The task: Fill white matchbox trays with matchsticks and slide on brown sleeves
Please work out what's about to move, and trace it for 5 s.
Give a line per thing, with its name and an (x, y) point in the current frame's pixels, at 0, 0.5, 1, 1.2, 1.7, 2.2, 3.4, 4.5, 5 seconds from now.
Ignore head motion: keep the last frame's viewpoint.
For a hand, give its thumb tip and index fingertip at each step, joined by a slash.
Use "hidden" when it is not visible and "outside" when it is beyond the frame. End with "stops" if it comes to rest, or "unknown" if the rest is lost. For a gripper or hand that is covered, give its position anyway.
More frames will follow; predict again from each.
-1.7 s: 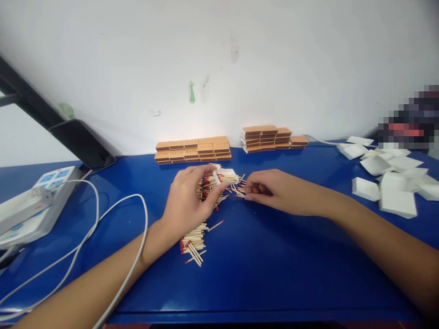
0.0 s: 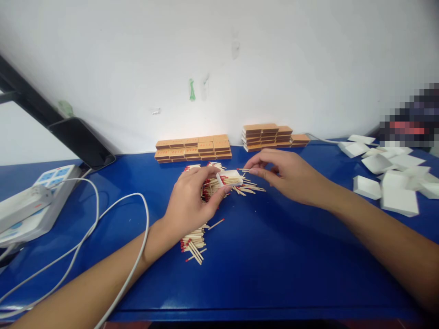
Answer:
red-tipped matchstick: (246, 170) (246, 161) (251, 168) (249, 183) hidden hidden hidden hidden hidden
right hand: (252, 171)/(245, 172) (253, 161)/(248, 162) (256, 167)/(250, 171) (253, 183)/(251, 186) (248, 196)/(253, 200) (252, 190)/(256, 195) (247, 191)/(253, 193) (251, 181)/(253, 184) (249, 180)/(249, 181)

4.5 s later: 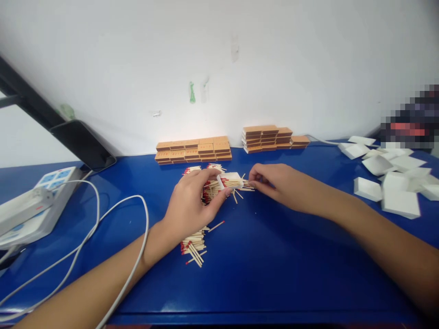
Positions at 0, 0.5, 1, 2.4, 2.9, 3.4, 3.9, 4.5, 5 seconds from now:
red-tipped matchstick: hidden (245, 178) (240, 171) (234, 180) (233, 182) hidden hidden hidden hidden
right hand: (252, 183)/(253, 185) (249, 181)/(249, 183) (251, 175)/(247, 177) (245, 182)/(241, 186) (247, 183)/(241, 187) (248, 178)/(244, 182) (246, 181)/(241, 185) stops

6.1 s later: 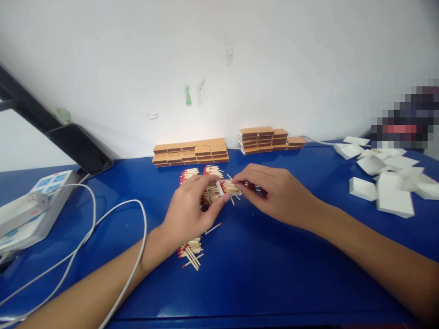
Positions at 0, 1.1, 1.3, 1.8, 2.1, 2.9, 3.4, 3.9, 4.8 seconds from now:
white matchbox tray: (228, 188) (229, 190) (229, 189) (229, 190) (227, 184) (222, 179) stops
red-tipped matchstick: hidden hidden (232, 185) (240, 164) (237, 170) (237, 169) (236, 189) hidden hidden
small bunch of red-tipped matchsticks: hidden hidden hidden hidden hidden hidden hidden (239, 190) (236, 168)
left hand: (228, 197)/(223, 180) (228, 198)/(224, 180) (228, 198)/(224, 180) (229, 198)/(223, 181) (227, 193)/(220, 178) (220, 188)/(215, 173) (219, 185)/(211, 171) stops
right hand: (241, 185)/(235, 187) (240, 184)/(235, 186) (240, 185)/(235, 188) (250, 168)/(243, 160) (246, 168)/(241, 172) (247, 170)/(245, 174) (238, 192)/(243, 199) (243, 192)/(246, 198) (245, 171)/(242, 172)

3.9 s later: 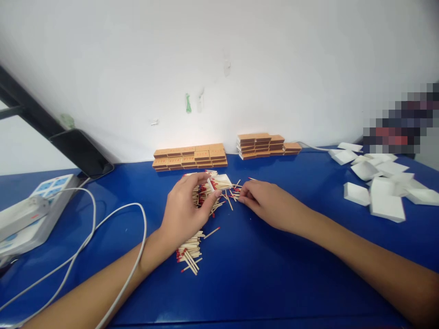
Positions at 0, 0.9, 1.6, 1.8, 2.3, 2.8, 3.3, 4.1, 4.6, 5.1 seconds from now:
white matchbox tray: (219, 183) (219, 184) (234, 202) (234, 201) (228, 189) (228, 190) (233, 196) (232, 192) (221, 179) (219, 180)
small bunch of red-tipped matchsticks: (237, 195) (235, 174) (229, 182) (229, 182) (231, 178) (229, 187) (231, 186) hidden hidden hidden
red-tipped matchstick: hidden hidden hidden hidden hidden hidden hidden (234, 177) (233, 190) (235, 192)
left hand: (218, 191)/(211, 177) (219, 192)/(211, 179) (232, 211)/(234, 191) (230, 209)/(235, 191) (227, 198)/(223, 182) (227, 198)/(224, 184) (230, 204)/(228, 188) (229, 200)/(226, 185) (218, 188)/(211, 174) (216, 186)/(210, 174)
right hand: (242, 196)/(245, 202) (243, 176)/(240, 178) (234, 186)/(231, 187) (235, 186)/(231, 188) (240, 180)/(234, 183) (237, 189)/(232, 192) (239, 187)/(237, 190) (243, 177)/(245, 180) (235, 191)/(239, 195) (239, 192)/(240, 193)

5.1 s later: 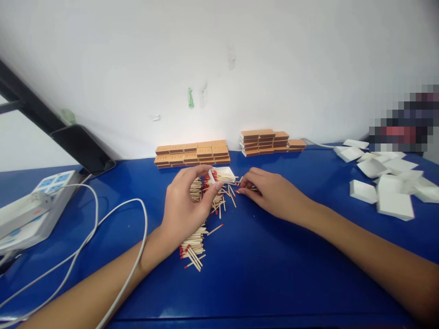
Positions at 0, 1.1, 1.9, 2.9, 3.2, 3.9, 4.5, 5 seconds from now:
white matchbox tray: (222, 175) (224, 177) (225, 181) (232, 191) (234, 196) stops
left hand: (219, 182)/(213, 170) (222, 185)/(215, 172) (226, 188)/(219, 174) (231, 198)/(227, 183) (234, 204)/(231, 188) stops
right hand: (242, 188)/(243, 190) (244, 198)/(249, 199) (244, 193)/(246, 193) (245, 194)/(249, 193) (247, 192)/(253, 196) (246, 193)/(253, 196) stops

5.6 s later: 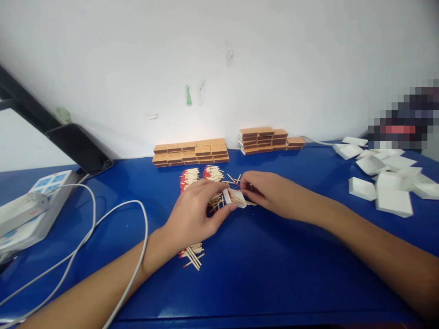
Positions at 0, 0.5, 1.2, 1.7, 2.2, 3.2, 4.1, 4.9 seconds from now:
right hand: (243, 191)/(248, 195) (244, 193)/(242, 197) (246, 194)/(250, 197) (242, 185)/(245, 186) (240, 191)/(244, 193) (238, 191)/(237, 194) (236, 190)/(236, 192) (238, 198)/(243, 205)

